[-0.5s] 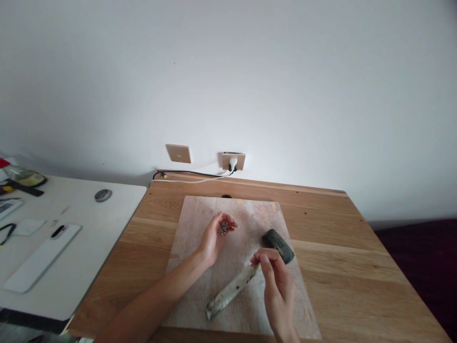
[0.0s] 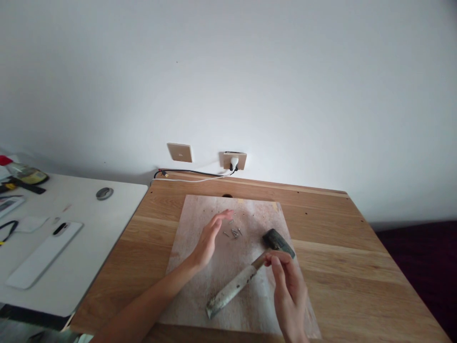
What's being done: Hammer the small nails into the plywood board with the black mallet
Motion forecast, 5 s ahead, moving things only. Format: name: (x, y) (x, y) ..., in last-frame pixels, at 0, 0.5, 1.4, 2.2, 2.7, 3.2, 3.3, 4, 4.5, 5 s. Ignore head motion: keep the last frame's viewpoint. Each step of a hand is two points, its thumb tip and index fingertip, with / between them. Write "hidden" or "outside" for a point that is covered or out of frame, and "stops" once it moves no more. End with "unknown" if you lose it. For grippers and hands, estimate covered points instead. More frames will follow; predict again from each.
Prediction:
black mallet with wooden handle: (257, 264) (257, 264) (257, 264) (257, 264) (257, 264) (257, 264) (257, 264) (218, 227) (186, 219) (197, 221)
plywood board: (235, 255) (230, 256) (162, 246) (228, 258) (231, 257) (234, 252) (236, 247) stops
left hand: (219, 218)/(233, 220) (172, 250)/(173, 240) (107, 227)/(109, 226) (173, 254)/(174, 242) (230, 302)/(225, 284) (211, 292)/(216, 277) (217, 288)/(220, 272) (204, 258)/(206, 269) (184, 247)/(178, 264) (194, 244)/(189, 261)
right hand: (274, 259)/(266, 263) (290, 263)/(299, 251) (209, 255)/(213, 240) (284, 266)/(289, 259) (291, 270)/(292, 259) (289, 265)/(294, 255) (290, 258)/(293, 250) (258, 231)/(255, 225) (271, 211)/(268, 213) (269, 210)/(265, 210)

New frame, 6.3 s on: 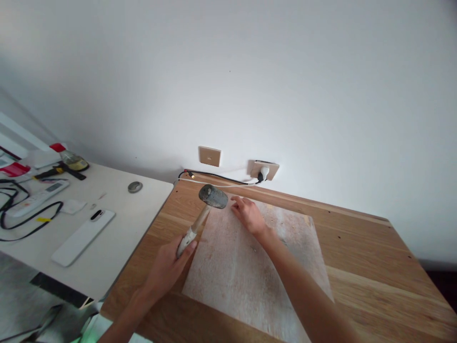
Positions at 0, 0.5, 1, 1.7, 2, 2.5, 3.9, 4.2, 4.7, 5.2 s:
black mallet with wooden handle: (199, 222) (219, 215) (215, 214) (206, 218) (210, 217) (224, 213) (210, 218) (208, 219) (209, 219) (215, 217)
left hand: (194, 242)/(190, 252) (208, 231)/(204, 236) (204, 231)/(200, 237) (197, 236)/(194, 244) (201, 236)/(196, 245) (212, 229)/(209, 234) (201, 235)/(198, 243) (199, 236)/(197, 244) (199, 237)/(196, 246) (206, 236)/(201, 245)
right hand: (233, 207)/(229, 201) (256, 210)/(255, 205) (261, 227)/(263, 231) (243, 209)/(239, 210) (242, 210)/(239, 212) (245, 210)/(246, 201) (260, 216)/(256, 217) (251, 211)/(245, 212) (250, 212)/(244, 212) (247, 211)/(248, 214)

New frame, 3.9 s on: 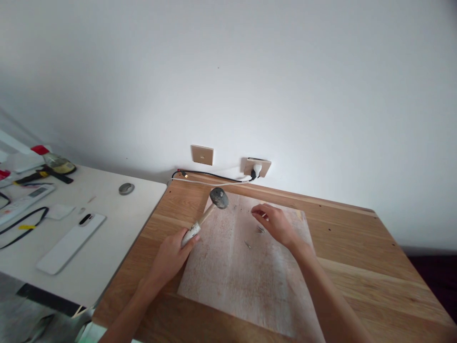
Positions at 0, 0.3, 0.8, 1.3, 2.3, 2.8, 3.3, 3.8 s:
black mallet with wooden handle: (204, 217) (203, 219) (203, 218) (209, 216) (220, 213) (211, 218) (205, 219) (206, 221)
left hand: (196, 235)/(193, 243) (194, 236)/(192, 244) (194, 237)/(192, 246) (200, 236)/(196, 245) (212, 228)/(207, 233) (204, 235)/(195, 247) (196, 238)/(193, 248) (200, 238)/(195, 249)
right hand: (254, 214)/(250, 215) (245, 209)/(239, 210) (244, 209)/(239, 210) (241, 209)/(243, 212) (263, 231)/(260, 231) (264, 233)/(260, 234) (263, 227)/(258, 228) (256, 211)/(247, 209)

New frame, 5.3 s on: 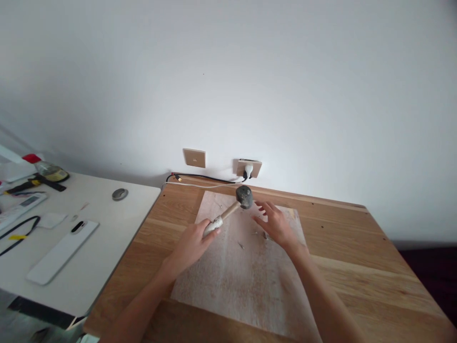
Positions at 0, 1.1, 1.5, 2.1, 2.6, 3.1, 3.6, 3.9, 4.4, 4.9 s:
black mallet with wooden handle: (228, 212) (215, 222) (217, 224) (216, 224) (229, 219) (236, 219) stops
left hand: (218, 230)/(213, 236) (208, 241)/(203, 250) (208, 243)/(206, 250) (207, 242)/(205, 250) (220, 237)/(215, 246) (226, 236)/(222, 241) (226, 237)/(222, 241) (223, 240)/(219, 247) (222, 239)/(217, 248) (225, 238)/(222, 245)
right hand: (254, 216)/(253, 206) (264, 238)/(255, 239) (267, 246)/(257, 247) (253, 214)/(249, 214) (251, 213)/(249, 216) (256, 216)/(256, 211) (269, 237)/(260, 239) (263, 222)/(256, 220) (264, 215)/(260, 217) (258, 216)/(259, 216)

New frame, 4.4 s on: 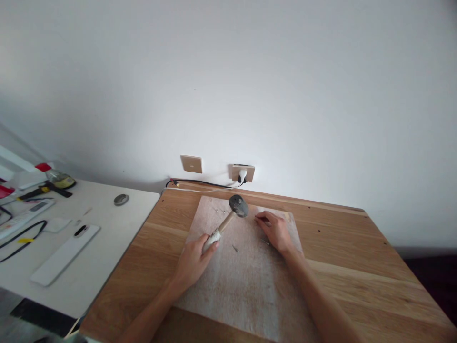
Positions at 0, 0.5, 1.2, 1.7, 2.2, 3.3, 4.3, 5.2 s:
black mallet with wooden handle: (224, 223) (228, 223) (241, 224) (234, 224) (239, 225) (239, 222) (232, 219) (233, 219)
small metal nail: (235, 249) (235, 249) (235, 249) (235, 249) (235, 249) hidden (274, 219) (272, 222)
left hand: (216, 242)/(211, 251) (220, 241)/(216, 248) (229, 240)/(225, 242) (223, 241)/(221, 247) (228, 242)/(225, 247) (230, 236)/(226, 241) (226, 235)/(220, 244) (227, 236)/(221, 245)
right hand: (258, 219)/(255, 221) (253, 219)/(254, 220) (271, 230)/(269, 231) (268, 220)/(262, 220) (265, 221)/(262, 219) (238, 250)/(236, 252) (281, 226)/(272, 221) (274, 221)/(270, 214)

